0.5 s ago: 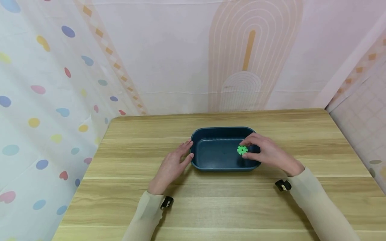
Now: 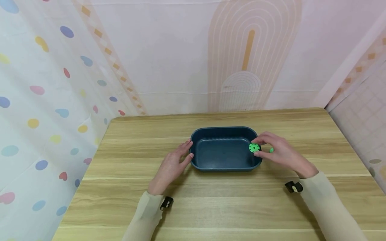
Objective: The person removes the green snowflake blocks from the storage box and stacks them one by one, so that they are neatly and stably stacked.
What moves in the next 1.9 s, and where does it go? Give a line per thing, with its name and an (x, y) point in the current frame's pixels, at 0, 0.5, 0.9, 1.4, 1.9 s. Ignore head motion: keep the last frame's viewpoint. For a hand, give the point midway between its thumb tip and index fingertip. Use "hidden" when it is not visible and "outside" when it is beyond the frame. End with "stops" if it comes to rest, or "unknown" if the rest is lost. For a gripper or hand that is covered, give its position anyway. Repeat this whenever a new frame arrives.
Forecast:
green snowflake block: (255, 148) (264, 147) (269, 148) (274, 149) (274, 151)
right hand: (243, 149) (253, 148) (258, 148) (263, 149) (264, 151)

